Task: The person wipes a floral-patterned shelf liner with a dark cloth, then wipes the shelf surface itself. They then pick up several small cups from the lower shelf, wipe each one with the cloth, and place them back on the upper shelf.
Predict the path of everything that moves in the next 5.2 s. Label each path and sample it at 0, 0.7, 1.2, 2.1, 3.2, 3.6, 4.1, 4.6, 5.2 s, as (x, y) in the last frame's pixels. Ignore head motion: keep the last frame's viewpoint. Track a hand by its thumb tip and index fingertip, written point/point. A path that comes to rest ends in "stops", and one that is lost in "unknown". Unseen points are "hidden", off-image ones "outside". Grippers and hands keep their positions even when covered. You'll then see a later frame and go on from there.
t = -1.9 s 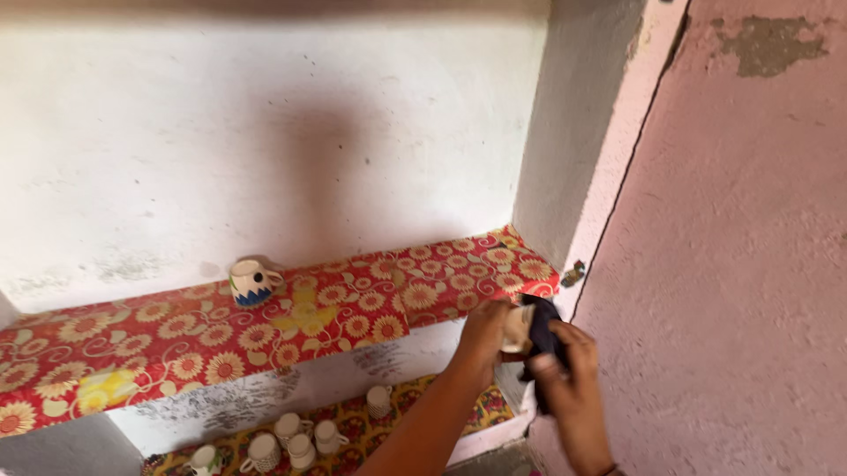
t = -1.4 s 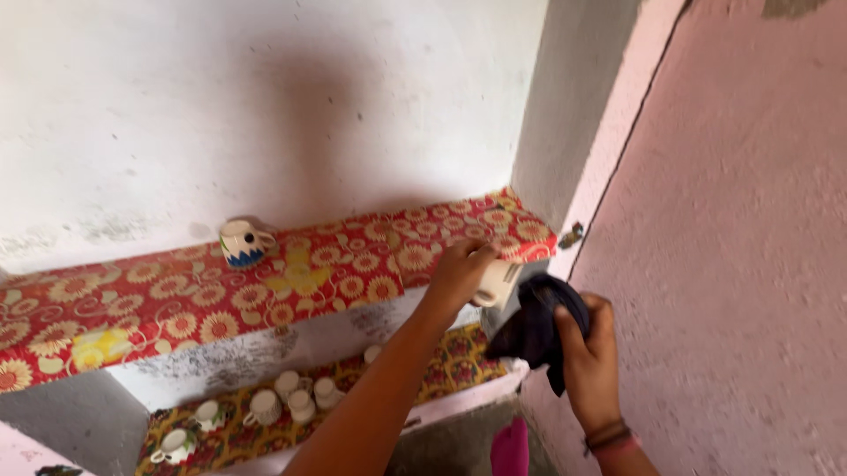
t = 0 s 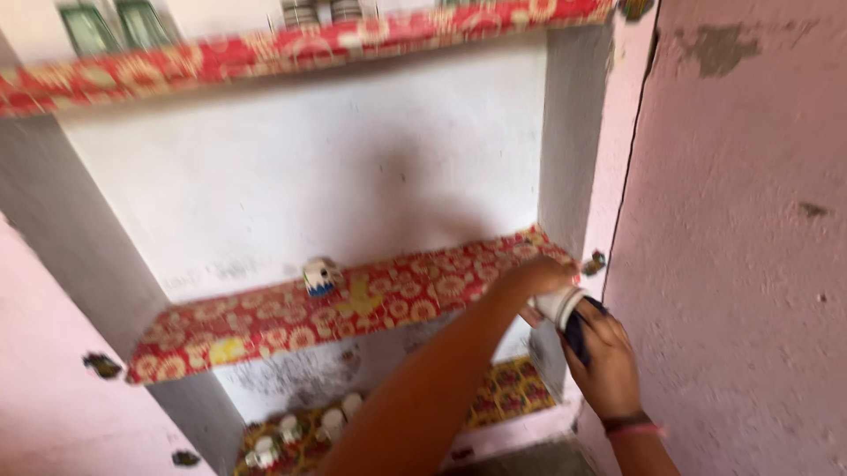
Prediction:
dark cloth: (580, 331) (605, 335) (597, 356) (579, 399) (596, 398) (572, 412) (584, 385) (588, 393) (615, 388)
cream cup with dark stripes: (556, 304) (629, 303) (587, 331) (557, 361) (587, 366) (564, 382) (574, 363) (580, 361) (594, 352)
left hand: (579, 265)/(570, 285) (633, 253)/(625, 256) (562, 300)/(579, 297) (536, 333)/(557, 341) (588, 356)/(579, 357) (565, 324)/(563, 356) (568, 332)/(566, 363) (571, 326)/(575, 344) (591, 357)/(587, 350)
right hand: (562, 341)/(574, 318) (575, 323)/(605, 294) (575, 354)/(586, 332) (574, 364)/(565, 368) (607, 345)/(595, 342) (583, 348)/(574, 353) (598, 339)/(581, 343) (593, 342)/(588, 337) (613, 343)/(600, 340)

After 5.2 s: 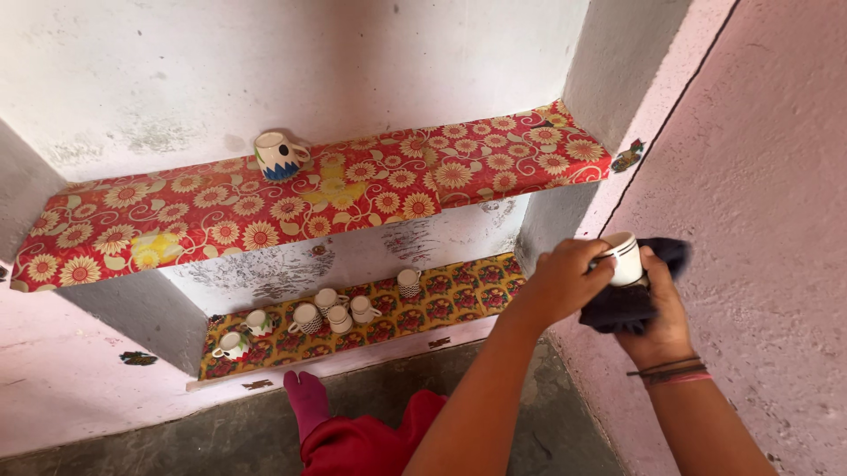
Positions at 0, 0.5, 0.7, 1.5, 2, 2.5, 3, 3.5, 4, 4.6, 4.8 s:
dark cloth: (633, 299) (630, 297) (626, 294) (538, 313) (500, 237) (437, 192) (426, 169) (413, 156) (433, 173) (415, 316) (404, 330)
cream cup with dark stripes: (619, 259) (620, 264) (614, 267) (516, 255) (357, 149) (390, 123) (377, 137) (382, 133) stops
left hand: (618, 265)/(611, 256) (623, 276)/(620, 246) (617, 275)/(609, 259) (501, 240)/(518, 240) (342, 128)/(346, 129) (383, 97)/(391, 112) (317, 144)/(308, 124) (285, 155)/(282, 114) (349, 153)/(355, 126) (371, 286)/(374, 285) (359, 317)/(359, 318)
right hand: (645, 251)/(625, 245) (646, 243)/(656, 221) (640, 245)/(647, 234) (535, 268)/(539, 239) (517, 170)/(524, 152) (397, 160)/(376, 76) (379, 141)/(379, 112) (391, 112)/(398, 87) (421, 115)/(430, 103) (388, 277)/(385, 266) (395, 302)/(389, 290)

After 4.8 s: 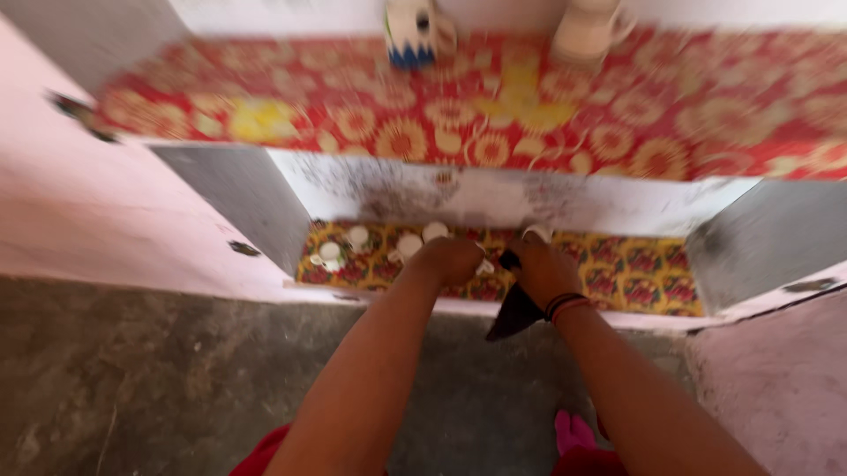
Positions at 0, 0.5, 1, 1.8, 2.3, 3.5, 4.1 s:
dark cloth: (515, 304) (488, 314) (506, 286) (506, 256) (479, 261) (486, 250) (540, 287)
cream cup with dark stripes: (482, 262) (476, 267) (483, 244) (457, 248) hidden (456, 265) (530, 310)
left hand: (464, 271)/(463, 272) (470, 276)/(475, 254) (498, 263)/(481, 221) (484, 237)/(441, 217) (471, 237)/(483, 238) (433, 235)/(460, 222) (501, 270)/(513, 281)
right hand: (513, 267)/(510, 251) (490, 277)/(494, 264) (508, 257)/(504, 240) (517, 217)/(525, 208) (487, 243)/(489, 218) (497, 265)/(503, 242) (547, 293)/(540, 284)

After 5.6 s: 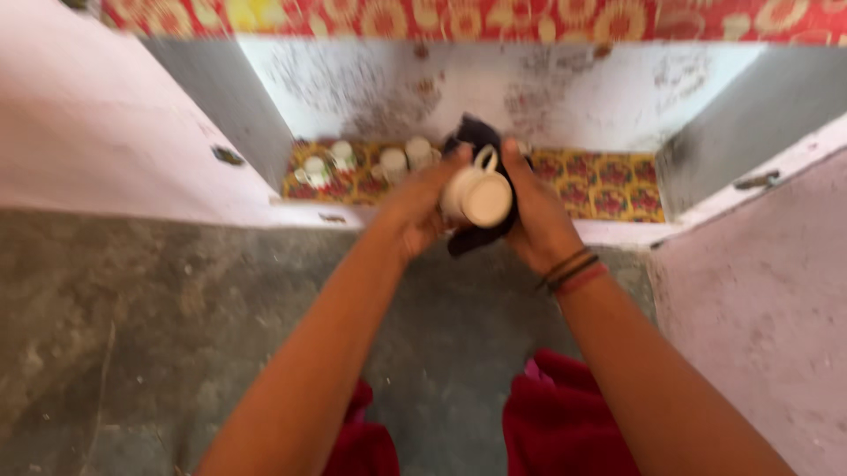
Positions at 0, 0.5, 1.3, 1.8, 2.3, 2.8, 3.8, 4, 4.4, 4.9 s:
dark cloth: (482, 178) (493, 177) (506, 170) (516, 215) (467, 190) (422, 244) (446, 249) (466, 243) (444, 208) (467, 238)
cream cup with dark stripes: (478, 196) (468, 190) (473, 183) (496, 201) (413, 190) (404, 212) (429, 209) (433, 202) (429, 200) (428, 196)
left hand: (460, 157)/(473, 168) (456, 149)/(483, 163) (470, 151)/(471, 168) (491, 163)/(482, 177) (391, 158)/(403, 161) (388, 169)/(397, 181) (419, 161)/(425, 177) (430, 168)/(433, 158) (416, 146)/(429, 172) (417, 148)/(427, 140)
right hand: (512, 157)/(481, 159) (493, 167)/(502, 150) (514, 148)/(516, 147) (517, 148)/(534, 147) (468, 184)/(478, 148) (406, 255)/(404, 210) (427, 248)/(427, 241) (445, 228)/(435, 207) (438, 234)/(431, 215) (450, 204)/(434, 192)

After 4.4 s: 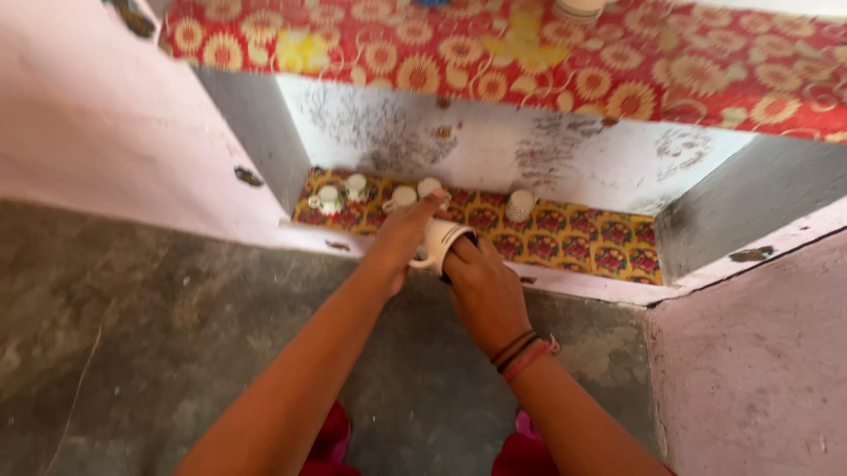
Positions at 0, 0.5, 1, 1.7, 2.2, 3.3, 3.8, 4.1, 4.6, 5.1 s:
dark cloth: (458, 254) (479, 286) (491, 246) (519, 211) (462, 235) (664, 58) (642, 62) stops
cream cup with dark stripes: (443, 245) (448, 244) (443, 238) (476, 228) (433, 221) (523, 43) (505, 23) (505, 28) (514, 26) outside
left hand: (437, 194)/(446, 218) (443, 201)/(451, 192) (420, 197)/(437, 209) (495, 265)/(472, 214) (449, 237)/(421, 199) (554, 24)/(526, 25) (520, 26)/outside outside outside outside
right hand: (450, 278)/(445, 260) (466, 252)/(451, 238) (486, 216)/(498, 220) (502, 199)/(512, 188) (467, 265)/(455, 230) (674, 52)/(665, 37) (641, 65)/(642, 57) stops

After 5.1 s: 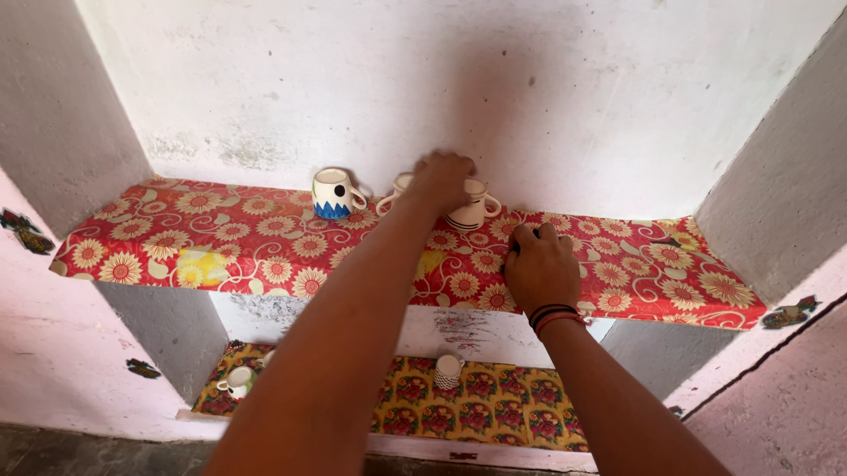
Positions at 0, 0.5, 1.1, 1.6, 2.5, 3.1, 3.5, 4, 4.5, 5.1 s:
dark cloth: (515, 246) (517, 243) (514, 248) (524, 248) (699, 369) (505, 238) (491, 206) (477, 220) (483, 231) (482, 234)
cream cup with dark stripes: (406, 194) (425, 206) (422, 205) (422, 205) (422, 205) (422, 205) (431, 197) (416, 194) (419, 203) (421, 208)
left hand: (457, 192)/(452, 179) (429, 190)/(426, 183) (489, 199)/(490, 186) (356, 220)/(366, 179) unknown
right hand: (513, 248)/(517, 241) (515, 247)/(518, 243) (516, 247)/(517, 242) (523, 241)/(525, 225) (730, 335)/(651, 243) (500, 246)/(486, 211) (480, 189)/(488, 169) (461, 195)/(478, 176) (469, 205)/(482, 186) (477, 211)/(484, 185)

